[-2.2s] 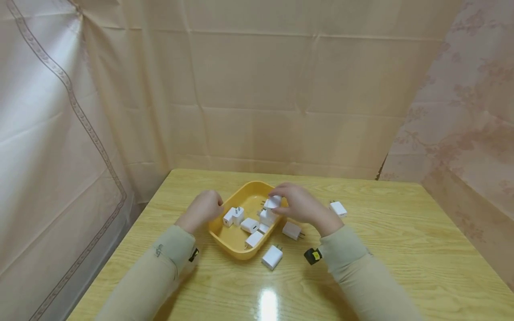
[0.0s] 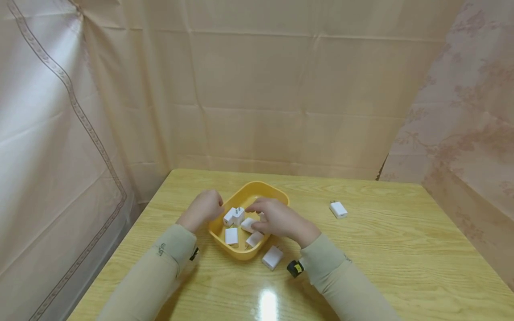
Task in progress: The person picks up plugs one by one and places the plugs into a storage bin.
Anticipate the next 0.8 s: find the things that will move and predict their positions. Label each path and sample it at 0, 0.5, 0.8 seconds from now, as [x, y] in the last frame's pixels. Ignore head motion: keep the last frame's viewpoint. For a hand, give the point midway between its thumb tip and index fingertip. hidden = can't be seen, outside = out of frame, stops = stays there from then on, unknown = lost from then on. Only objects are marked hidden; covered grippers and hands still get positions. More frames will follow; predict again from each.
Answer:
right hand: [249, 219] [263, 211] [273, 207]

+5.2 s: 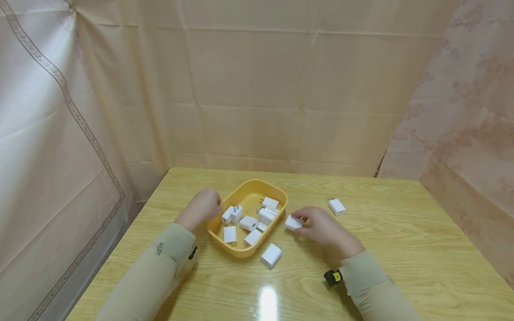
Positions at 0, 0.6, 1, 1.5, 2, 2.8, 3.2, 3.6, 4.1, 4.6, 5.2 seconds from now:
white charger plug: [294, 223] [298, 213] [301, 203] [298, 202] [288, 206] [269, 211] [260, 216] [252, 221] [246, 224] [245, 229] [237, 230]
right hand: [294, 224] [298, 214] [300, 204] [297, 204] [288, 206] [269, 212] [259, 218] [251, 222] [246, 225] stops

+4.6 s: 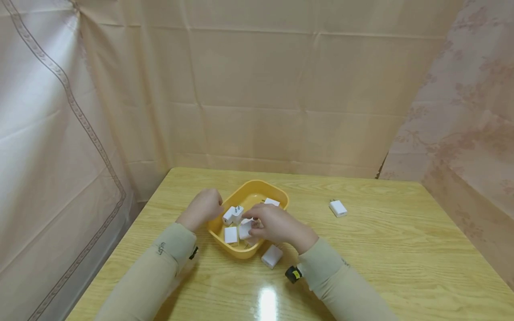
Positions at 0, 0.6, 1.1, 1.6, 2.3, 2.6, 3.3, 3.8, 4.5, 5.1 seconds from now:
right hand: [247, 225] [248, 222] [257, 220] [272, 215] [292, 211] [293, 212] [289, 220] [283, 228] [278, 240] [272, 249]

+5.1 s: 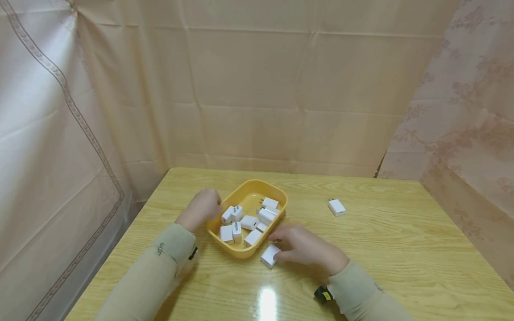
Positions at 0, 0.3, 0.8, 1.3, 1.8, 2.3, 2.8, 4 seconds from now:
white charger plug: [270, 256] [270, 256] [271, 256] [271, 256] [272, 255] [277, 247] [284, 234] [283, 209]
right hand: [271, 249] [271, 251] [272, 253] [273, 253] [275, 254] [279, 248] [287, 235] [286, 212]

